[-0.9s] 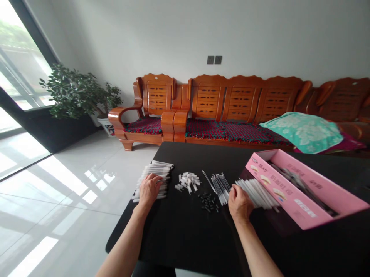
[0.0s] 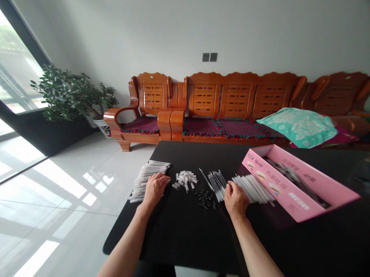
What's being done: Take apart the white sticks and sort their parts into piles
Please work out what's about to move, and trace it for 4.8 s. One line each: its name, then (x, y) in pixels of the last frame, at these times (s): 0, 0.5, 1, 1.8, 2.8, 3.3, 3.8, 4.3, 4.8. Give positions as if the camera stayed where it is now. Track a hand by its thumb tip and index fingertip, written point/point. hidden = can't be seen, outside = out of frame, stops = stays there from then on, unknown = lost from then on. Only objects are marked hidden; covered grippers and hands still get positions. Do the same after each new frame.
white pen barrel: hidden (163, 177) (204, 181) (201, 180) (199, 181) (198, 181) (193, 177) (198, 180) (180, 173)
thin pen refill: hidden hidden hidden hidden hidden hidden (204, 182) (209, 187) (224, 183)
small white pen cap: hidden hidden hidden hidden hidden hidden (179, 170) (183, 170) (168, 169)
left hand: (169, 179)/(171, 178) (175, 176)/(177, 175) (211, 185)/(216, 185) (197, 174)/(199, 176) (196, 175)/(197, 178) (196, 175)/(197, 178) (191, 173)/(192, 175) (194, 174)/(196, 177) (179, 169)/(180, 171)
right hand: (230, 185)/(229, 182) (229, 184)/(228, 182) (217, 188)/(214, 190) (214, 189)/(210, 187) (211, 190)/(209, 188) (211, 190)/(210, 189) (212, 190)/(210, 190) (212, 190)/(208, 189) (234, 188)/(233, 191)

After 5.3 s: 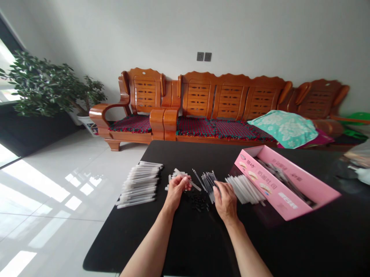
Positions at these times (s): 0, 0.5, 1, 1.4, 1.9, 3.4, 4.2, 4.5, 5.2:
white pen barrel: (190, 181) (193, 184) (196, 189) (195, 191) (195, 188) (247, 182) hidden hidden hidden
white pen barrel: hidden hidden hidden hidden hidden hidden (132, 205) (132, 205) (173, 183)
small white pen cap: (177, 171) hidden hidden hidden (184, 180) (178, 176) hidden hidden hidden
small white pen cap: hidden hidden hidden hidden hidden hidden hidden (121, 206) (162, 179)
left hand: (187, 178)/(190, 178) (189, 178)/(191, 177) (192, 179)/(194, 182) (189, 179)/(192, 181) (187, 177)/(189, 178) (180, 177)/(180, 174) (163, 188)/(165, 189) (153, 201)/(158, 199) (185, 188)/(188, 188)
right hand: (215, 188)/(213, 182) (202, 194)/(201, 191) (200, 194)/(199, 200) (198, 193)/(195, 199) (197, 190)/(197, 195) (245, 183)/(246, 183) (228, 185)/(228, 185) (227, 185)/(227, 186) (220, 188)/(218, 187)

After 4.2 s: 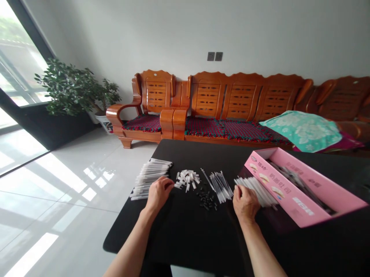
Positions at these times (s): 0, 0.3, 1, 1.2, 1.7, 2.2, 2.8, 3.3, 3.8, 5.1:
white pen barrel: (145, 198) (145, 198) (183, 180) (206, 180) (207, 176) (204, 180) stops
small white pen cap: hidden (135, 198) (173, 175) (180, 173) (198, 168) (190, 169) stops
left hand: (173, 184)/(175, 185) (164, 196)/(168, 195) (194, 186)/(197, 186) (208, 186)/(213, 184) (208, 184)/(211, 180) (201, 175)/(203, 178) stops
right hand: (237, 186)/(237, 186) (237, 186)/(236, 186) (229, 188)/(227, 187) (221, 191)/(218, 192) (219, 190)/(217, 193) (216, 192)/(213, 193) (214, 193)/(213, 193) stops

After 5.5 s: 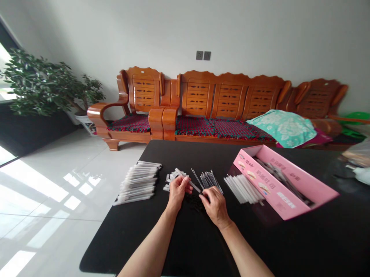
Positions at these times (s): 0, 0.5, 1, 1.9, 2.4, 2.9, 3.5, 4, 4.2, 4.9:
white pen barrel: (191, 182) (183, 178) (175, 176) (194, 182) (196, 190) (227, 186) (247, 182) hidden hidden hidden
small white pen cap: (178, 171) (169, 170) (161, 169) (177, 176) (186, 181) (181, 175) (174, 175) hidden hidden hidden
left hand: (190, 177)/(190, 181) (181, 174)/(182, 176) (173, 172)/(175, 174) (191, 179)/(193, 179) (189, 179)/(192, 181) (180, 174)/(183, 174) (176, 175)/(176, 174) (175, 178)/(176, 175) (160, 184)/(162, 182) (145, 192)/(147, 193)
right hand: (202, 194)/(202, 196) (203, 195)/(202, 199) (210, 191)/(208, 194) (204, 193)/(201, 190) (199, 189)/(193, 197) (229, 190)/(227, 187) (242, 180)/(243, 178) (222, 185)/(222, 183) stops

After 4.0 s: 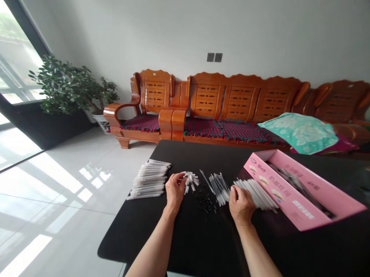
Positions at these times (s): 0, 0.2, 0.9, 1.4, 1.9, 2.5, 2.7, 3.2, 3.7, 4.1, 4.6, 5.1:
white pen barrel: hidden hidden (144, 196) (193, 186) (201, 183) (197, 184) stops
left hand: (185, 178)/(186, 175) (170, 182)/(173, 181) (157, 189)/(158, 190) (200, 187)/(201, 189) (196, 179)/(198, 182) stops
right hand: (233, 188)/(233, 186) (233, 188)/(232, 186) (232, 188)/(232, 187) (213, 194)/(210, 191) (214, 194)/(211, 192) (210, 194)/(207, 196) stops

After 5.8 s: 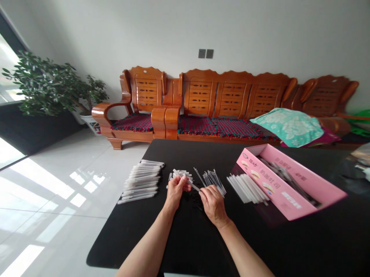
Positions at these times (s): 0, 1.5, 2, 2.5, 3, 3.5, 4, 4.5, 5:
white pen barrel: (190, 183) (189, 183) (187, 181) (187, 181) (175, 175) (195, 182) (197, 188) stops
thin pen refill: hidden hidden hidden (200, 191) (217, 184) hidden hidden hidden hidden
small white pen cap: hidden hidden (173, 171) (173, 171) (163, 170) hidden hidden hidden (187, 182)
left hand: (188, 176)/(188, 180) (187, 177)/(188, 180) (185, 175)/(186, 178) (185, 176)/(186, 179) (173, 172)/(175, 173) (195, 183)/(197, 181) (192, 180)/(193, 182) (189, 179)/(191, 182) (190, 178)/(191, 180)
right hand: (201, 192)/(200, 194) (200, 192)/(200, 194) (202, 192)/(201, 196) (201, 194)/(199, 193) (227, 187)/(225, 190) (202, 192)/(199, 184) (201, 193)/(200, 198) (198, 193)/(197, 198) (200, 192)/(200, 198)

